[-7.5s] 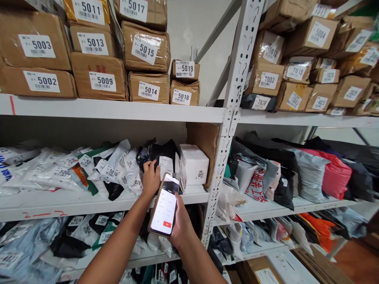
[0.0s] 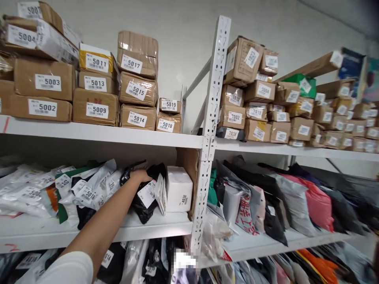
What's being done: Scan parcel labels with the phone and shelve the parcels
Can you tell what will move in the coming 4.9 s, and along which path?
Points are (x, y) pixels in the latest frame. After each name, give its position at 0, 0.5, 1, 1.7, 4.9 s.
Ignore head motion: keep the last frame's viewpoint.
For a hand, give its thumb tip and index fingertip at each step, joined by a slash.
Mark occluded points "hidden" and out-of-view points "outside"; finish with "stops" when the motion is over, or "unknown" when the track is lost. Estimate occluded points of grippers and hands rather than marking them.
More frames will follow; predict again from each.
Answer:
black plastic parcel: (148, 193) (145, 187) (143, 185) (142, 189) (139, 177)
left hand: (153, 178)/(147, 174) (158, 182)/(154, 172) (158, 181)/(153, 173) (153, 179)/(158, 177) (145, 219)/(147, 231)

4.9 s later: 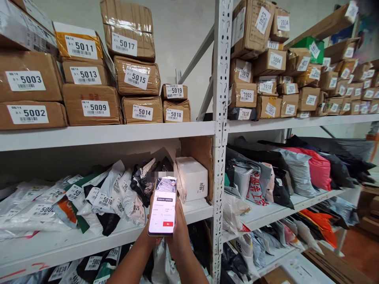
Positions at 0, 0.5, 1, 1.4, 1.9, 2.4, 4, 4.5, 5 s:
smartphone: hidden (166, 225) (185, 235) (216, 246) (228, 257) (231, 265) (171, 201) (173, 200) (184, 213)
small black plastic parcel: hidden hidden (167, 193) (166, 202) (169, 192) (171, 201) hidden hidden hidden
flat white labelled parcel: hidden hidden hidden (177, 183) (177, 183) (175, 180) hidden hidden (167, 180)

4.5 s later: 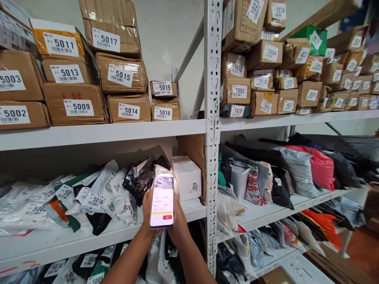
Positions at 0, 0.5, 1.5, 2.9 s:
smartphone: (163, 200) (172, 214) (206, 237) (222, 251)
right hand: (174, 193)/(166, 187) (172, 237)/(177, 201) (206, 253)/(212, 221) (217, 275)/(226, 231)

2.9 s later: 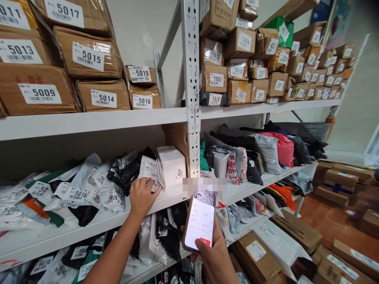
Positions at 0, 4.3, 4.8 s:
smartphone: (200, 221) (184, 258) (159, 203)
flat white mailer: (160, 172) (155, 169) (148, 174)
left hand: (158, 184)/(154, 183) (153, 176)/(155, 177) (157, 188)/(158, 186)
right hand: (194, 238)/(205, 206) (189, 272)/(191, 239) (170, 197)/(157, 191)

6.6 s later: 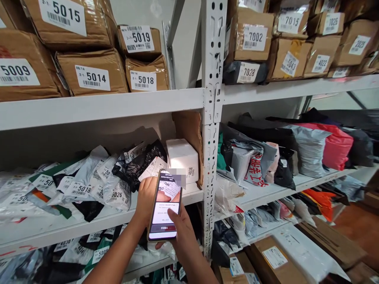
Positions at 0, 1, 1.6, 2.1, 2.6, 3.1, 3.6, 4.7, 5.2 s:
smartphone: (166, 205) (181, 220) (189, 229) (197, 233) (162, 199) (160, 197) (160, 196) hidden (163, 196)
thin white parcel: hidden hidden (169, 173) (166, 171) (162, 165) (160, 162) (160, 161) (163, 172) (163, 172)
right hand: (167, 210)/(166, 198) (182, 242)/(187, 206) (198, 258)/(192, 210) (205, 259)/(199, 214) (169, 198)/(164, 186) (168, 192)/(164, 181) (168, 192)/(163, 182) unknown

